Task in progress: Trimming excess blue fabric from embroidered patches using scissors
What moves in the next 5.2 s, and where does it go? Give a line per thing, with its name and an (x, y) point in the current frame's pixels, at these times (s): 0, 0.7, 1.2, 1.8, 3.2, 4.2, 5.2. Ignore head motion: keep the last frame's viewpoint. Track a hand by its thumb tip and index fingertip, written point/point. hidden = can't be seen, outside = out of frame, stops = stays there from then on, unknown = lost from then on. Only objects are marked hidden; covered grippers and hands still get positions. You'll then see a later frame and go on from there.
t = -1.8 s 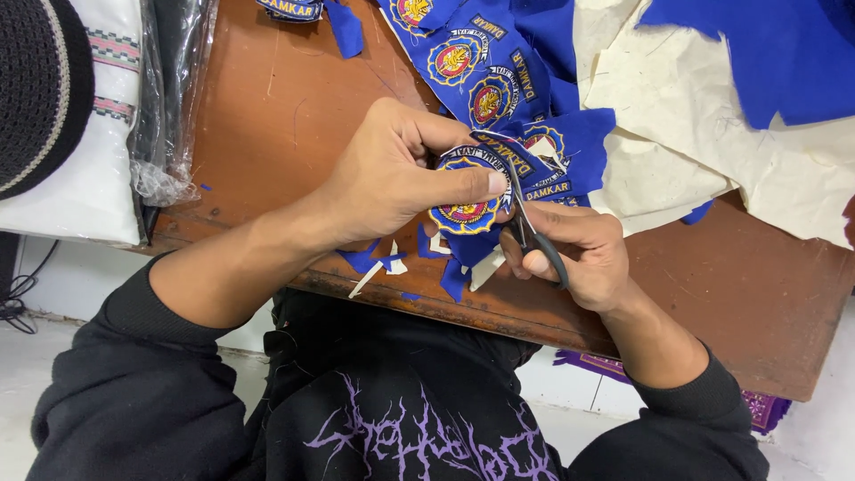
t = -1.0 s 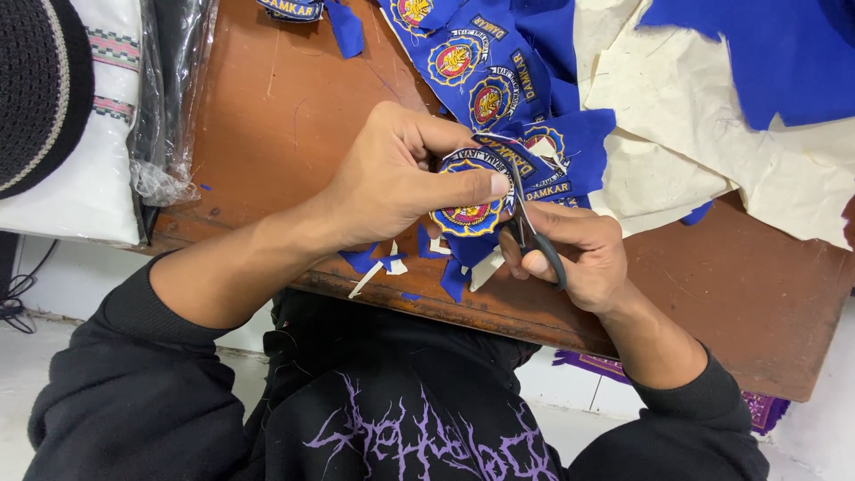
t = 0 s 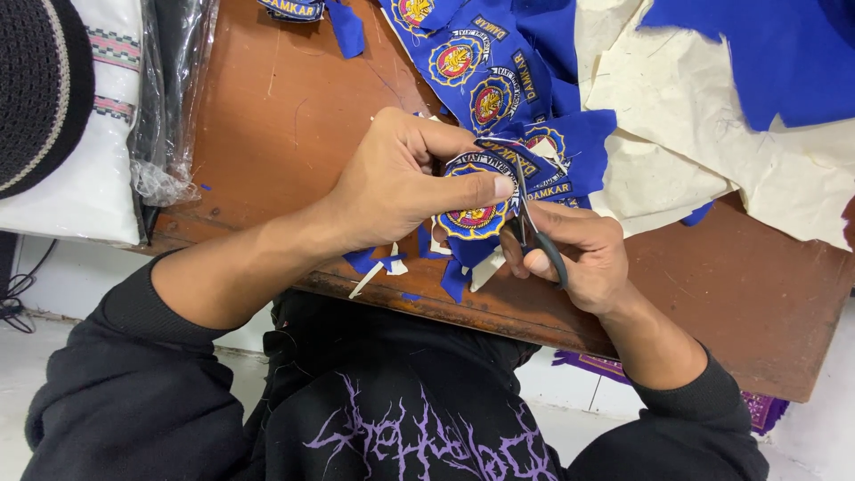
black-handled scissors: (526, 219) (532, 212) (540, 218) (531, 225) (535, 212) (533, 211) (547, 220)
blue embroidered DAMKAR patch: (486, 191) (492, 180) (503, 200) (491, 211) (501, 187) (500, 179) (511, 206)
left hand: (511, 184)/(417, 179) (504, 157)/(483, 173) (515, 176)/(478, 204) (508, 177)/(465, 205) (510, 166)/(492, 170) (505, 156)/(488, 166) (521, 192)/(515, 192)
right hand: (528, 262)/(497, 208) (532, 252)/(500, 212) (533, 254)/(514, 207) (533, 269)/(501, 218) (532, 250)/(506, 219) (529, 248)/(503, 217) (538, 257)/(515, 218)

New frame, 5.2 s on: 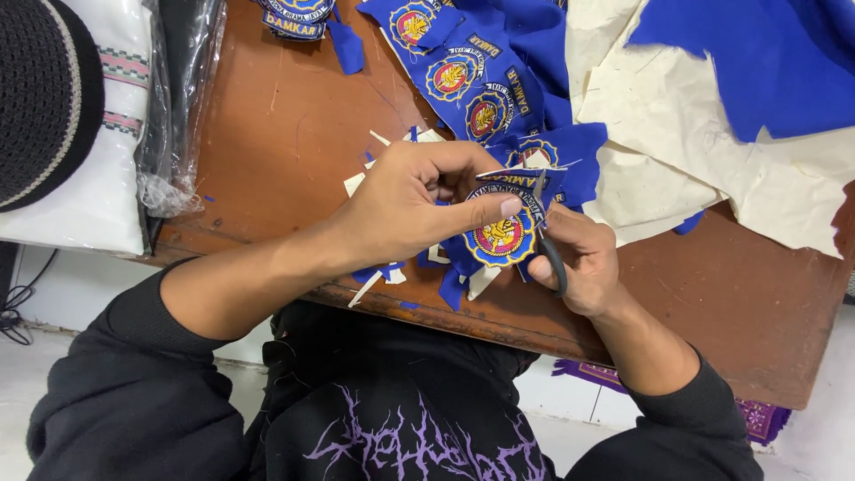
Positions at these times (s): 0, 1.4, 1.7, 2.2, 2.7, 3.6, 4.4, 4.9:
black-handled scissors: (541, 230) (547, 240) (550, 243) (550, 252) (551, 260) (553, 250) (521, 211) (519, 198)
blue embroidered DAMKAR patch: (505, 216) (509, 221) (511, 222) (508, 223) (533, 218) (517, 216) (512, 158) (513, 176)
left hand: (514, 203)/(509, 203) (504, 190)/(501, 200) (504, 189)/(502, 201) (502, 189)/(498, 187) (511, 198)/(502, 234) (506, 167)/(488, 169) (494, 143)/(471, 116) (503, 162)/(477, 138)
right hand: (533, 266)/(511, 228) (532, 263)/(509, 238) (533, 264)/(510, 233) (528, 264)/(508, 241) (523, 256)/(514, 255) (521, 246)/(497, 240) (505, 236)/(527, 191) (501, 228)/(530, 194)

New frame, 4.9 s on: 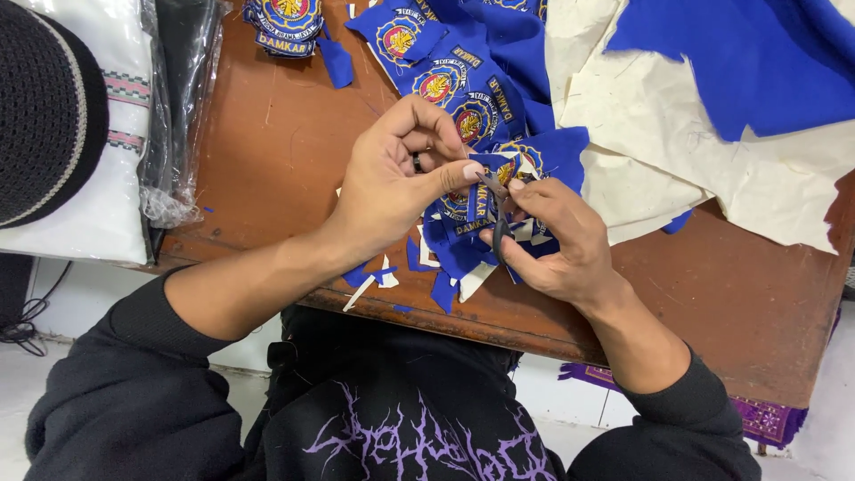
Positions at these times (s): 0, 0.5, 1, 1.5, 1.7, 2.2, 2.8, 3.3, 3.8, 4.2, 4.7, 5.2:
left hand: (480, 169)/(455, 147) (480, 172)/(455, 148) (479, 168)/(442, 143) (474, 169)/(463, 138) (477, 170)/(456, 133) (480, 174)/(450, 146) (479, 171)/(448, 144) (483, 176)/(448, 149) (483, 178)/(443, 151) stops
right hand: (487, 232)/(512, 198) (486, 233)/(509, 186) (493, 223)/(514, 190) (506, 217)/(516, 179) (506, 215)/(514, 178) (504, 218)/(517, 181) (498, 230)/(503, 206) (501, 241)/(511, 214) stops

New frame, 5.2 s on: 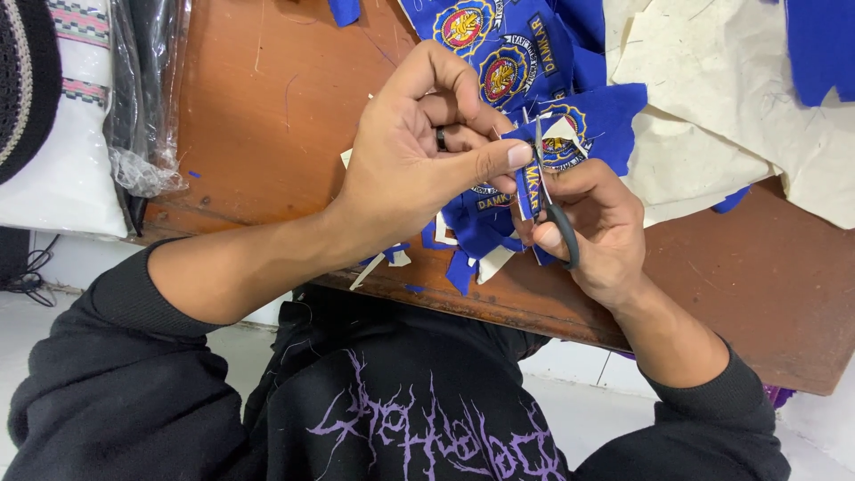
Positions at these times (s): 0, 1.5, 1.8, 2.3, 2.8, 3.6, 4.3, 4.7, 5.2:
black-handled scissors: (544, 192) (547, 190) (545, 189) (543, 188) (542, 187) (613, 126) (601, 148) (609, 142) (618, 133)
blue embroidered DAMKAR patch: (529, 175) (533, 170) (532, 170) (532, 170) (533, 170) (557, 240) (533, 217) (523, 207) (518, 203)
left hand: (524, 152)/(470, 117) (526, 149)/(485, 107) (525, 148)/(489, 111) (523, 150)/(485, 116) (524, 150)/(485, 114) (544, 199)/(529, 128) (552, 210)/(533, 189) (519, 160)/(534, 179) (511, 139)/(529, 172)
right hand: (540, 232)/(548, 199) (539, 226)/(552, 195) (535, 228)/(549, 194) (532, 226)/(548, 197) (529, 222)/(546, 193) (585, 160)/(600, 132) (552, 183)/(598, 151) (561, 173)/(606, 130) (562, 173)/(611, 119)

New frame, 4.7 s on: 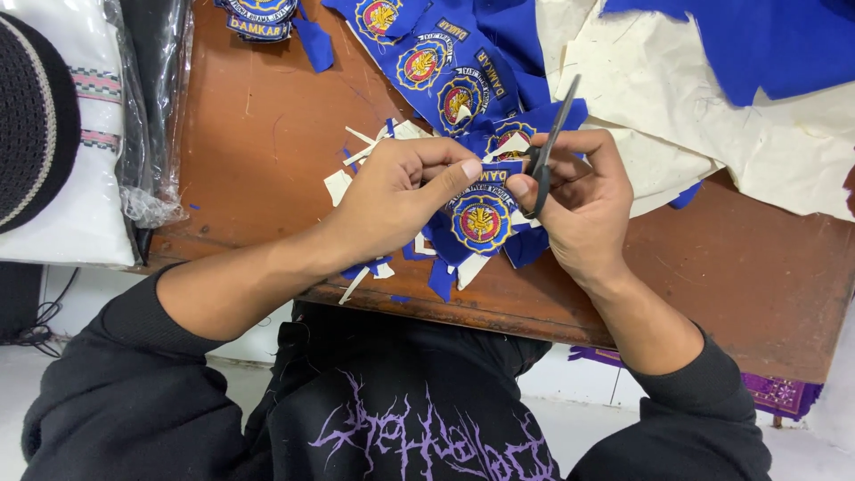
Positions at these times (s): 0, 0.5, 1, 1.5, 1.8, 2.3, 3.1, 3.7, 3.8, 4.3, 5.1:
black-handled scissors: (549, 146) (556, 138) (546, 150) (539, 155) (543, 148) (506, 173) (498, 206) stops
blue embroidered DAMKAR patch: (482, 208) (478, 206) (471, 211) (464, 212) (463, 205) (447, 176) (447, 173) (455, 190) (455, 190) (448, 192) (447, 191)
left hand: (471, 166)/(488, 182) (462, 149)/(484, 177) (479, 180)/(486, 183) (473, 184)/(481, 185) (478, 180)/(484, 174) (454, 141)/(463, 131) (443, 136)/(448, 135) (459, 153)/(462, 145) (461, 151)/(464, 143) (455, 150)/(440, 166) (453, 149)/(444, 166)
right hand: (512, 176)/(547, 136) (513, 176)/(551, 127) (507, 177)/(541, 140) (501, 184)/(534, 142) (502, 179)/(532, 140) (486, 211)/(499, 159) (487, 236)/(485, 181) (494, 244)/(487, 195) (494, 243)/(487, 195) (489, 244)/(484, 200) (487, 241)/(488, 204)

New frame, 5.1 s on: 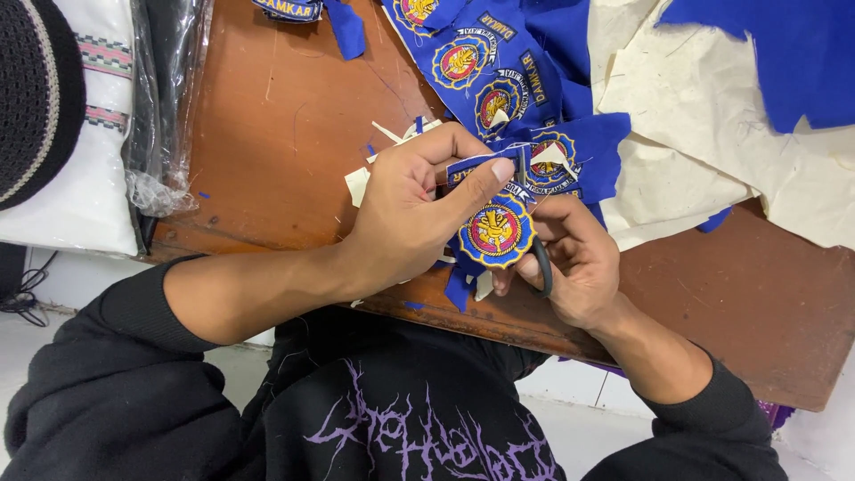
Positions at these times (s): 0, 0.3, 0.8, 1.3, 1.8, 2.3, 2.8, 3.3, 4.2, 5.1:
blue embroidered DAMKAR patch: (493, 212) (493, 212) (493, 210) (496, 217) (496, 217) (496, 222) (497, 221) (497, 223) (497, 230) (498, 235)
left hand: (506, 168)/(492, 184) (505, 166)/(494, 183) (506, 164)/(490, 180) (510, 176)/(494, 192) (509, 173)/(495, 190) (513, 178)/(498, 198) (511, 178)/(497, 198) (514, 183)/(500, 200) (516, 191)/(501, 205) (517, 196)/(500, 210)

